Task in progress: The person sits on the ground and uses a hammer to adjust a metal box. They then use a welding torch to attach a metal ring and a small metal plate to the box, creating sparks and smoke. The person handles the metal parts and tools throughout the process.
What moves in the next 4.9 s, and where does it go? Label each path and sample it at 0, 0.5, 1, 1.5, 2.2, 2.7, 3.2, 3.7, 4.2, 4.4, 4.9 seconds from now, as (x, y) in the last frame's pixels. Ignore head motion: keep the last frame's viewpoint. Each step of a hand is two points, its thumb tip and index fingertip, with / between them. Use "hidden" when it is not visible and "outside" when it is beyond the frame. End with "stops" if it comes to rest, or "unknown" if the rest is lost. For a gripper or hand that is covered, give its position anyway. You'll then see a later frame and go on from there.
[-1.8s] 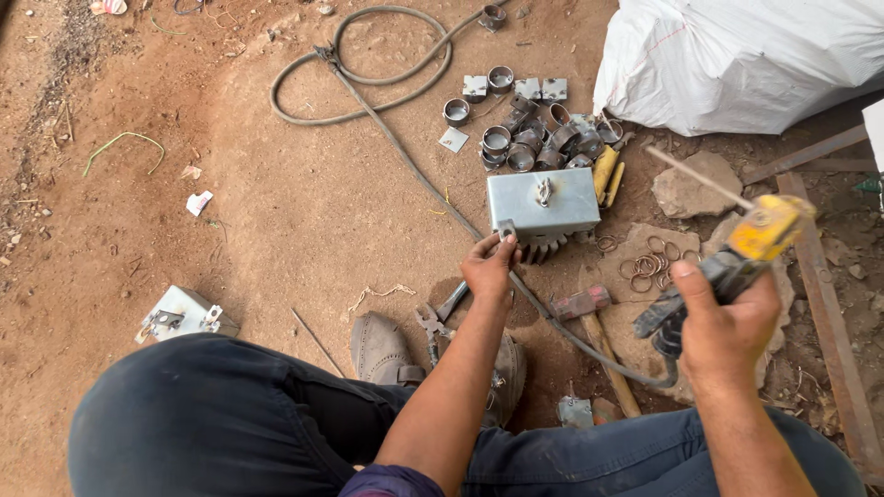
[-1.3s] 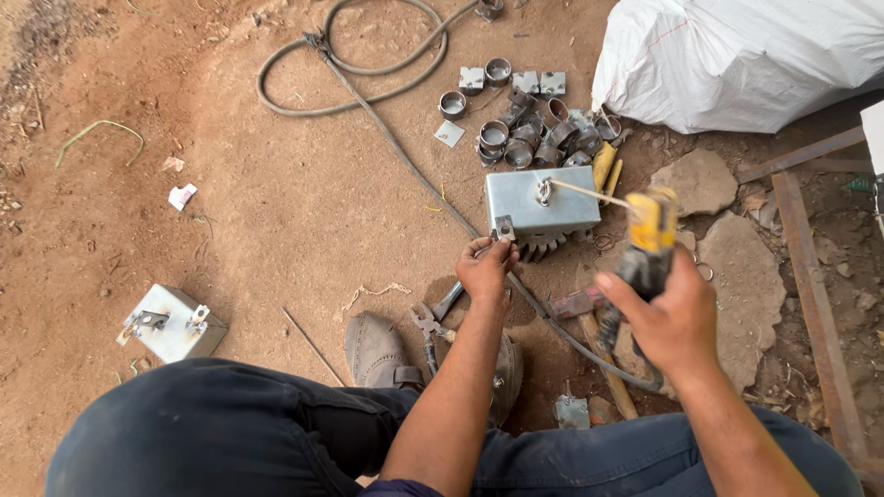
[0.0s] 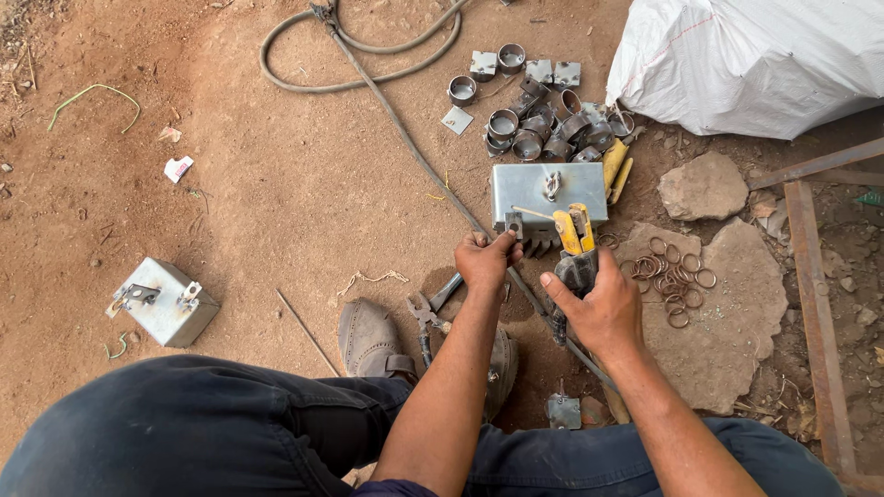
yellow and black welding electrode holder: (577, 257) (576, 258) (577, 258) (583, 257) (585, 259) (590, 258) (581, 260) (585, 260) (615, 257) (608, 263) (596, 269)
left hand: (509, 233)/(489, 241) (508, 233)/(491, 241) (509, 234)/(491, 241) (509, 233)/(490, 241) (510, 233)/(492, 241) (513, 232)/(492, 243) (513, 232)/(493, 244) (513, 236)/(496, 243) (514, 231)/(493, 243) (513, 231)/(494, 243) (469, 220)/(473, 241)
right hand: (544, 277)/(578, 267) (545, 279)/(578, 266) (546, 281)/(579, 270) (548, 279)/(582, 270) (549, 279)/(582, 270) (554, 279)/(589, 272) (549, 281)/(583, 269) (551, 284)/(585, 272) (572, 272)/(605, 267) (568, 280)/(602, 279) (562, 289)/(593, 285)

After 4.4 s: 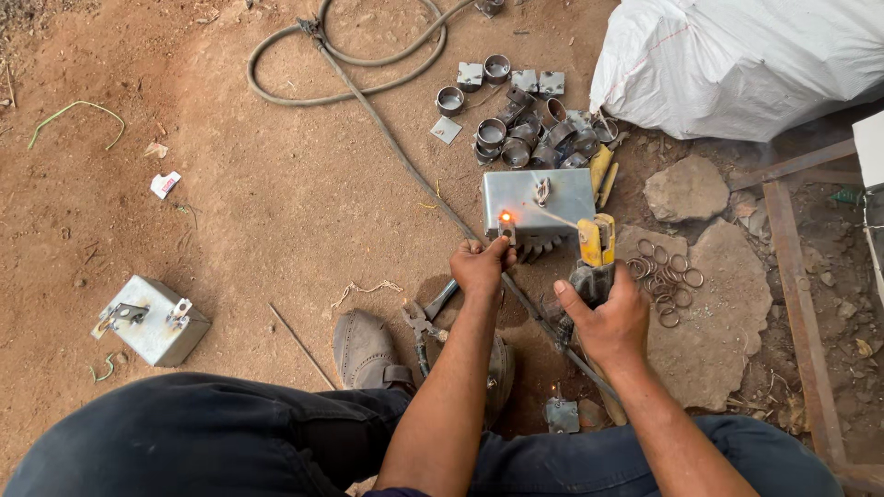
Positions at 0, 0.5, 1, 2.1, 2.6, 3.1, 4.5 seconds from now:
yellow and black welding electrode holder: (595, 266) (584, 273) (580, 274) (595, 280) (580, 281) (577, 280) (587, 276)
left hand: (502, 237)/(483, 249) (459, 227)/(463, 248) (436, 214)/(445, 236) (427, 220)/(438, 238) stops
right hand: (557, 284)/(590, 283) (551, 293)/(582, 289) (550, 295)/(579, 287) (563, 298)/(590, 294) (550, 299)/(579, 291) (547, 300)/(575, 287) (554, 295)/(581, 290)

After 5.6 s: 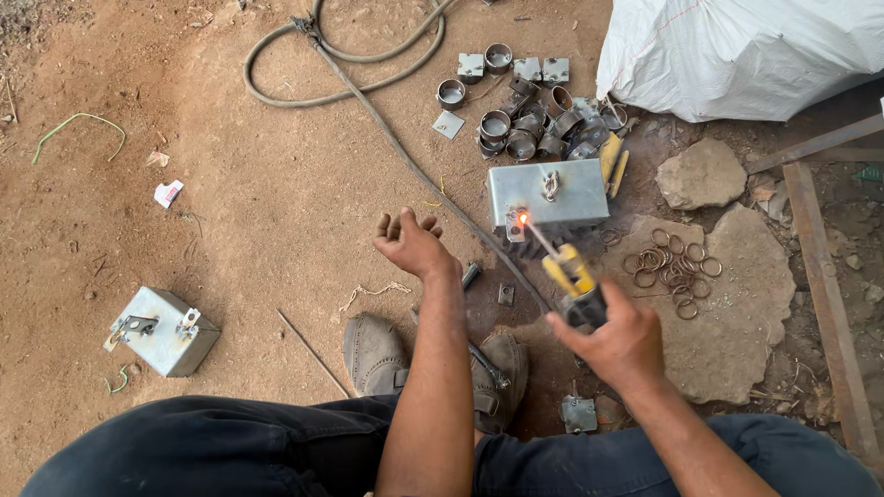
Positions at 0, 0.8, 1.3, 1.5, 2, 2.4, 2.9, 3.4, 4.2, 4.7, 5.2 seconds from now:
yellow and black welding electrode holder: (579, 291) (545, 306) (544, 307) (544, 306) (545, 296) (540, 305) (546, 304) (540, 301) (537, 300) (594, 279) (632, 257)
left hand: (403, 210)/(391, 217) (377, 195)/(373, 192) (381, 198)/(376, 194) stops
right hand: (553, 314)/(587, 293) (531, 330)/(561, 287) (529, 327)/(560, 290) (530, 327)/(561, 289) (531, 320)/(562, 299) (534, 320)/(559, 291) (529, 319)/(560, 287) (526, 321)/(555, 285) (523, 320)/(552, 287) (557, 297)/(590, 279) (586, 270)/(619, 259)

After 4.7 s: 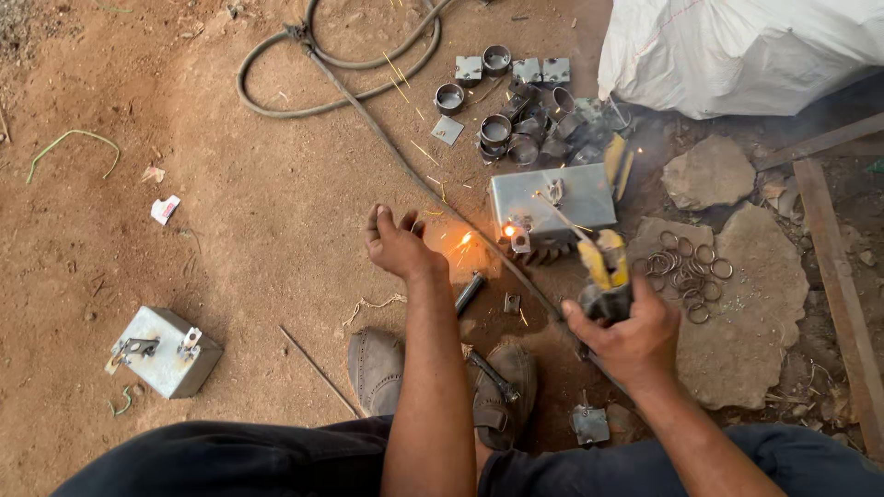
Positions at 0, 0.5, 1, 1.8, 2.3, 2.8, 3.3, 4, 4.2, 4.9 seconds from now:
yellow and black welding electrode holder: (606, 284) (645, 262) (693, 231) (763, 235) (835, 229) (785, 214) (779, 213) (772, 215) (767, 212) (762, 211)
left hand: (382, 211)/(379, 209) (384, 212)/(383, 210) (498, 282)/(489, 278) (551, 315)/(543, 306) (587, 190)/(596, 187) (496, 156)/(483, 159) (495, 175)/(482, 180) (486, 186)/(475, 193) (487, 203)/(473, 216) (507, 225)/(495, 239)
right hand: (569, 304)/(602, 284) (599, 276)/(631, 264) (639, 238)/(671, 236) (700, 234)/(734, 233) (774, 215)/(801, 217) (727, 211)/(756, 212) (720, 213)/(746, 215) (718, 214)/(740, 220) (713, 213)/(735, 219) (712, 210)/(732, 215)

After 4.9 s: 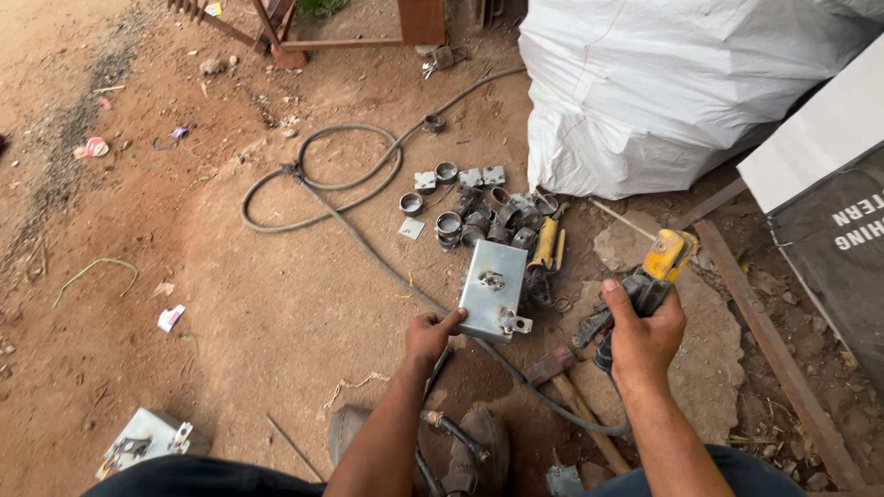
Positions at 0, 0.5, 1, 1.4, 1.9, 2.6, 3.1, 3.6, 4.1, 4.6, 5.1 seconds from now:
yellow and black welding electrode holder: (649, 283) (645, 283) (645, 282) (639, 282) (630, 282) (614, 280) (604, 282) (610, 285) (582, 285) (543, 280) (537, 286)
small metal tab with hole: hidden hidden hidden hidden (423, 293) (461, 264) (470, 267) (465, 264) (475, 267) stops
left hand: (463, 312)/(456, 326) (462, 315)/(456, 327) (475, 322)/(468, 337) (478, 324)/(469, 334) (426, 301)/(432, 289) (452, 264)/(452, 263) (459, 269)/(460, 267) (467, 269)/(467, 263) (468, 273)/(466, 261) (469, 273)/(465, 271) (470, 274)/(463, 274)
right hand: (611, 285)/(629, 288) (605, 286)/(624, 289) (605, 284)/(625, 284) (599, 285)/(619, 287) (592, 289)/(611, 291) (576, 290)/(599, 296) (566, 292)/(593, 296) (570, 295)/(597, 298) (551, 308)/(578, 297) (516, 303)/(544, 291) (510, 308)/(536, 302)

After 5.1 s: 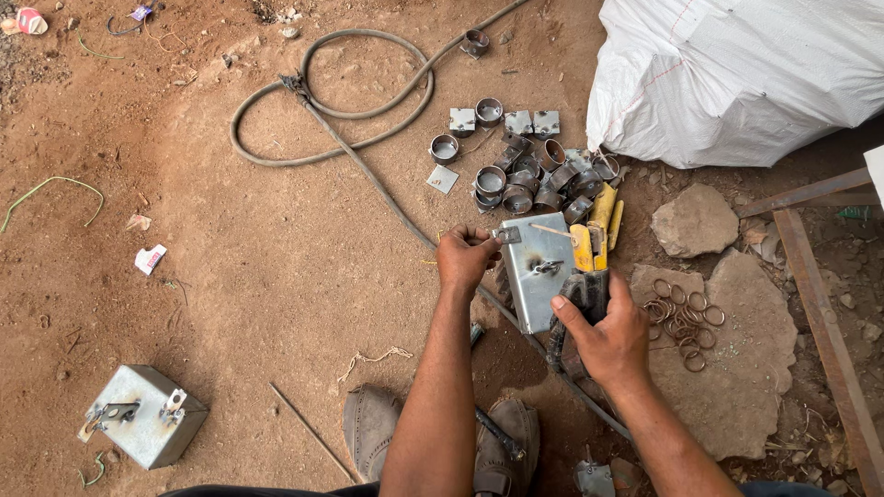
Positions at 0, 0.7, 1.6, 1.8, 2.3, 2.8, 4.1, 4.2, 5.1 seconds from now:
yellow and black welding electrode holder: (590, 275) (571, 275) (567, 278) stops
right hand: (557, 299)/(582, 291) (539, 301)/(566, 284) (536, 304)/(561, 288) stops

